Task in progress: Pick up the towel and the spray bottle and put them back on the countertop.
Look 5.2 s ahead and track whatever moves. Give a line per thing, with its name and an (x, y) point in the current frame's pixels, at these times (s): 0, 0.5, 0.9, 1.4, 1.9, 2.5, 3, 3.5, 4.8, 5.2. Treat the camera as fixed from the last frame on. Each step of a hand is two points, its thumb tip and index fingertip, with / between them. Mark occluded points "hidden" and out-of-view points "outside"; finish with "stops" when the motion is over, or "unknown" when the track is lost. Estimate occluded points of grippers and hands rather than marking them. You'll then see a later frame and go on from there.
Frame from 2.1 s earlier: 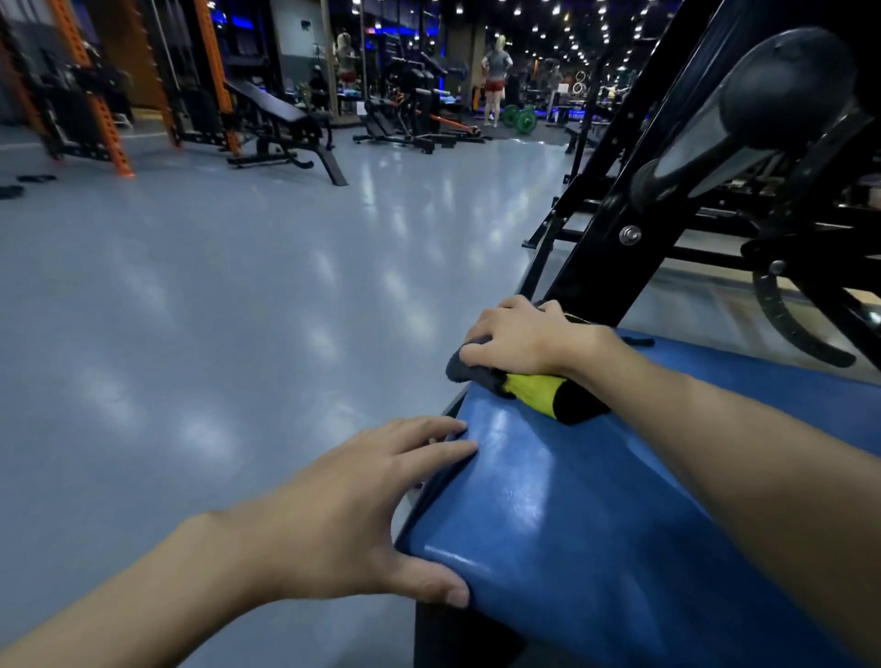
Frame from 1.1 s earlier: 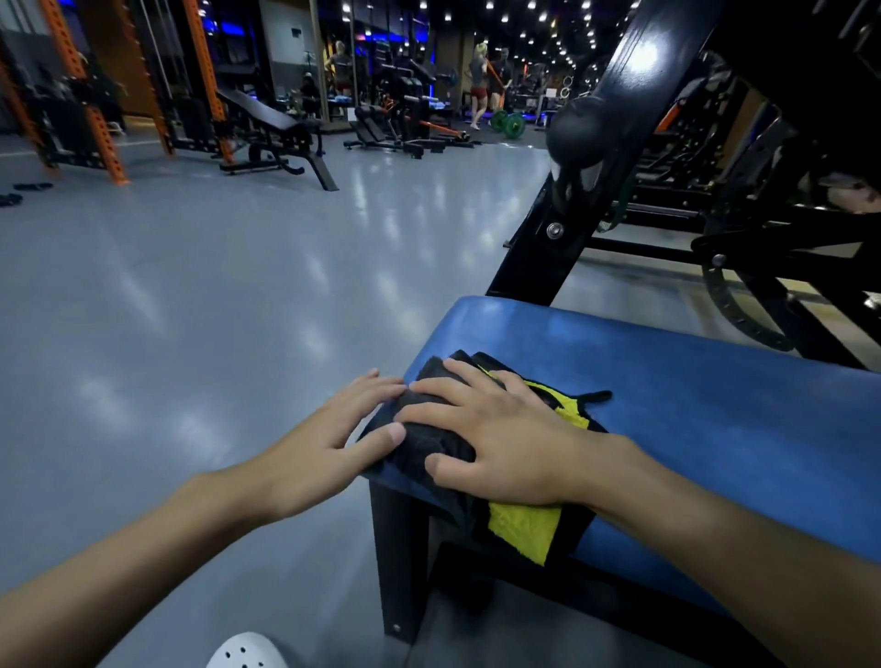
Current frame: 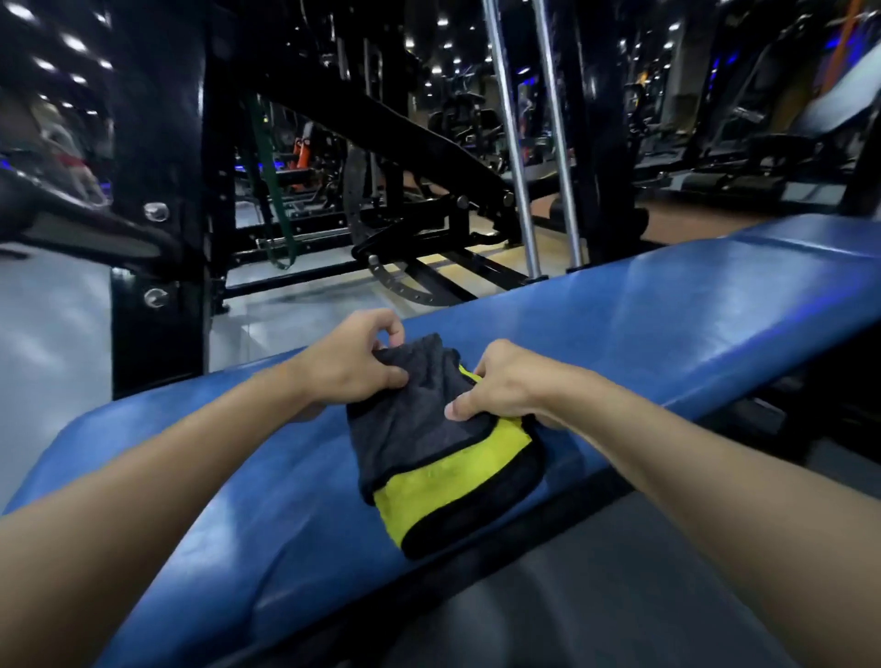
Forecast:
gray and yellow towel: (440, 441) (820, 212) hidden hidden hidden hidden hidden outside outside outside
left hand: (404, 376)/(397, 356) (772, 153)/(770, 184) unknown
right hand: (442, 406)/(473, 385) (880, 182)/outside unknown

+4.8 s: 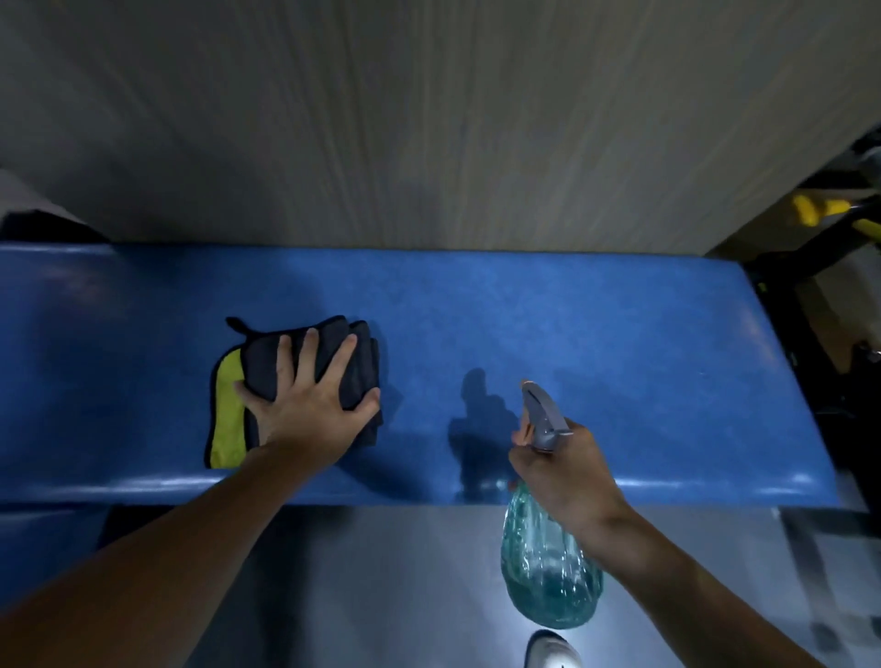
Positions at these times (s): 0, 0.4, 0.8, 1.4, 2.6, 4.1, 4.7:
gray and yellow towel: (295, 393) (169, 417) (30, 461) outside outside hidden hidden
clear green spray bottle: (549, 530) (442, 516) (332, 488) (160, 446) outside outside hidden
left hand: (376, 387)/(349, 331) (256, 399)/(222, 348) (134, 427)/(92, 378) outside outside unknown
right hand: (516, 456)/(505, 422) (399, 448)/(375, 413) (272, 432)/(251, 404) (58, 413)/(62, 404) outside unknown

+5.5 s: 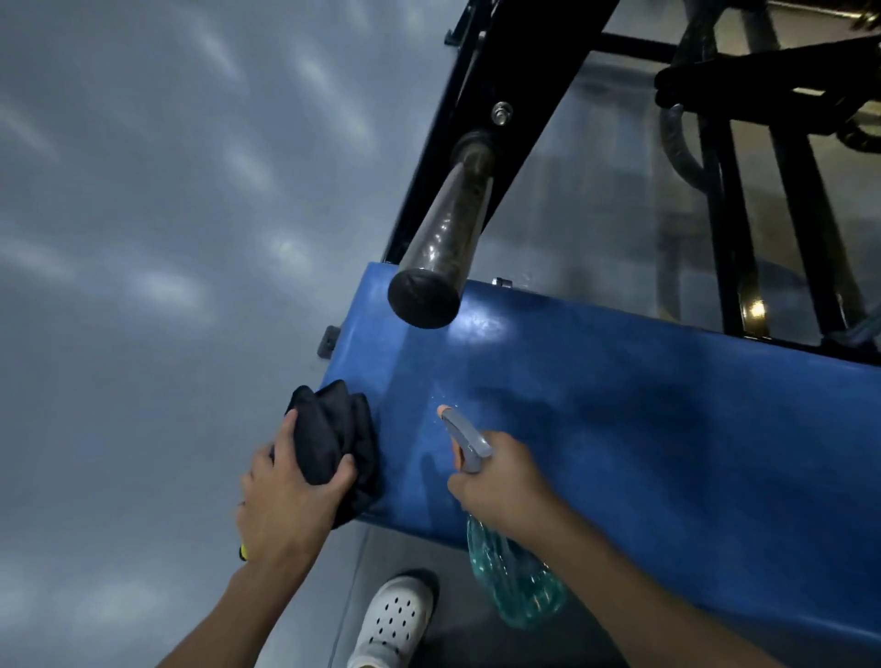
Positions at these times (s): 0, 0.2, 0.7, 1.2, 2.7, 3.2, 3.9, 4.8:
gray and yellow towel: (325, 452) (291, 462) (369, 463) outside hidden hidden hidden hidden
clear green spray bottle: (507, 540) (467, 528) (573, 550) outside hidden hidden hidden hidden
left hand: (351, 457)/(292, 413) (298, 471)/(257, 435) (379, 484)/(345, 427) outside unknown
right hand: (461, 479)/(468, 473) (421, 474)/(428, 468) (542, 474)/(545, 473) outside unknown

